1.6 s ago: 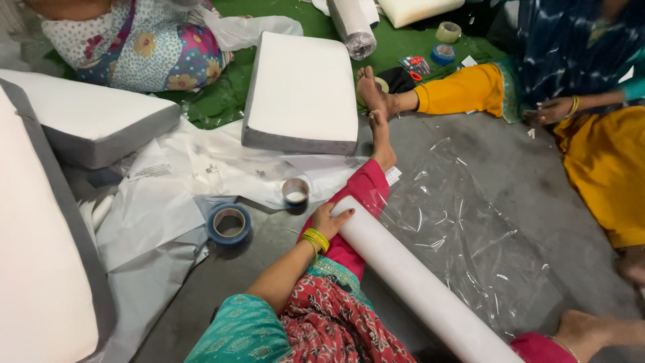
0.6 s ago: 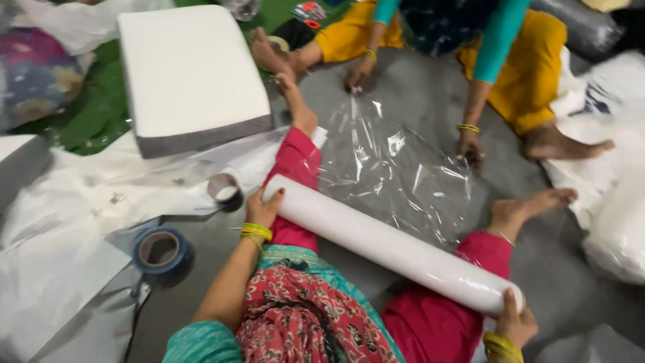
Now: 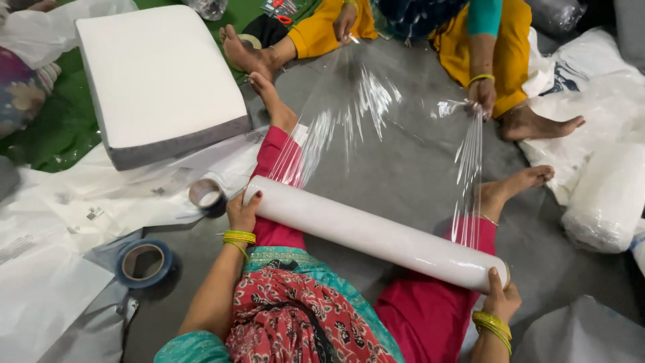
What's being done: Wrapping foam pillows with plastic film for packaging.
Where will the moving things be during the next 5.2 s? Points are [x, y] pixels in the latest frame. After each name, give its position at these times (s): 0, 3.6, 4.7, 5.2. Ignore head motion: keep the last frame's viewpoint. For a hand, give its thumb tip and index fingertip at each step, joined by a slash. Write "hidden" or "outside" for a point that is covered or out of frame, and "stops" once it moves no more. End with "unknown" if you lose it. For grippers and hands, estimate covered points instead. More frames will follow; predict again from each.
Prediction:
roll of clear plastic film: [376, 234] [388, 261] [380, 251] [375, 247]
white foam pillow with grey sides: [161, 85] outside [408, 135] [408, 135]
left hand: [260, 192]/[257, 190] outside [283, 196]/[274, 197] [270, 194]/[261, 189]
right hand: [496, 269]/[494, 272] [498, 299]/[500, 297] [502, 283]/[504, 292] [498, 281]/[499, 285]

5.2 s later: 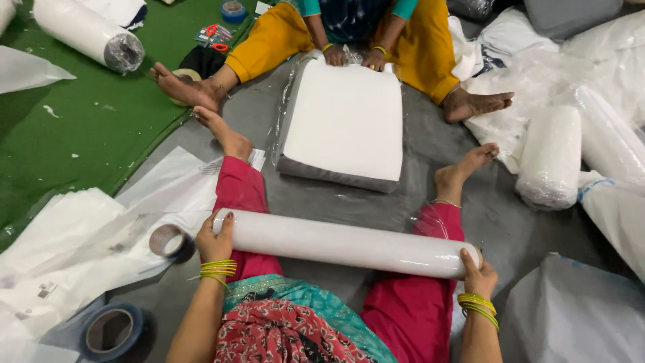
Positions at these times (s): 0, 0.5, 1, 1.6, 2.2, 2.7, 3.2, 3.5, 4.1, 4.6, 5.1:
roll of clear plastic film: [346, 244] [347, 245] [345, 245] [346, 244] [340, 227] [348, 238] [345, 244] stops
left hand: [230, 214]/[220, 211] [226, 217]/[217, 213] [224, 217]/[216, 213] [223, 217]/[215, 213] [215, 211]/[216, 218] [211, 220]/[212, 229] [220, 217]/[217, 224] stops
right hand: [465, 250]/[467, 253] [465, 251]/[469, 254] [465, 251]/[469, 254] [465, 250]/[468, 252] [459, 238]/[458, 238] [481, 251]/[479, 252] [461, 252]/[465, 257] stops

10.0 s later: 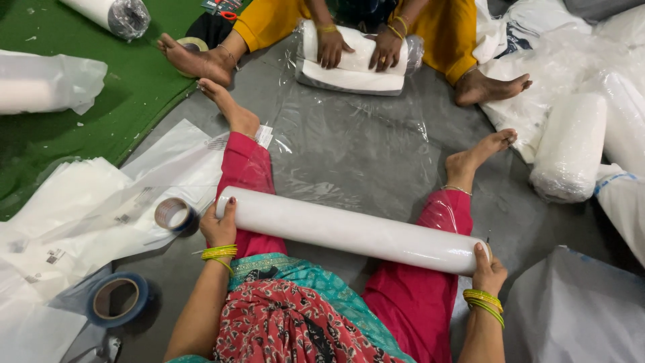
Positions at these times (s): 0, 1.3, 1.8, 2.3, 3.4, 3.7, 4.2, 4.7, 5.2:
left hand: [233, 199]/[227, 199] [221, 203]/[221, 213] [225, 203]/[223, 205] stops
right hand: [480, 244]/[477, 251] [480, 236]/[478, 238] [479, 242]/[476, 248] stops

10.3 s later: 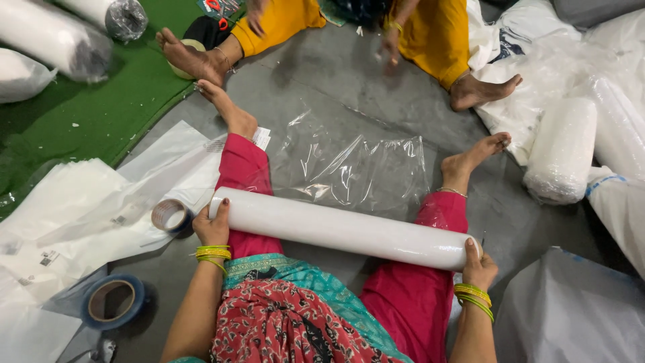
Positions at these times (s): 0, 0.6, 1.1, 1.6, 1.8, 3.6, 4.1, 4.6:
roll of clear plastic film: [346, 228] [345, 228] [344, 224] [354, 220] [354, 218] hidden [353, 218] [354, 243]
white foam pillow with grey sides: hidden hidden hidden hidden hidden outside [154, 221] [365, 63]
left hand: [226, 200]/[222, 202] [225, 200]/[221, 201] [222, 199]/[220, 201] [217, 197]/[218, 199] [214, 196]/[215, 202] outside unknown
right hand: [470, 240]/[470, 247] [472, 239]/[470, 244] [474, 241]/[471, 245] [500, 243]/[490, 244] [502, 241]/[490, 247] unknown

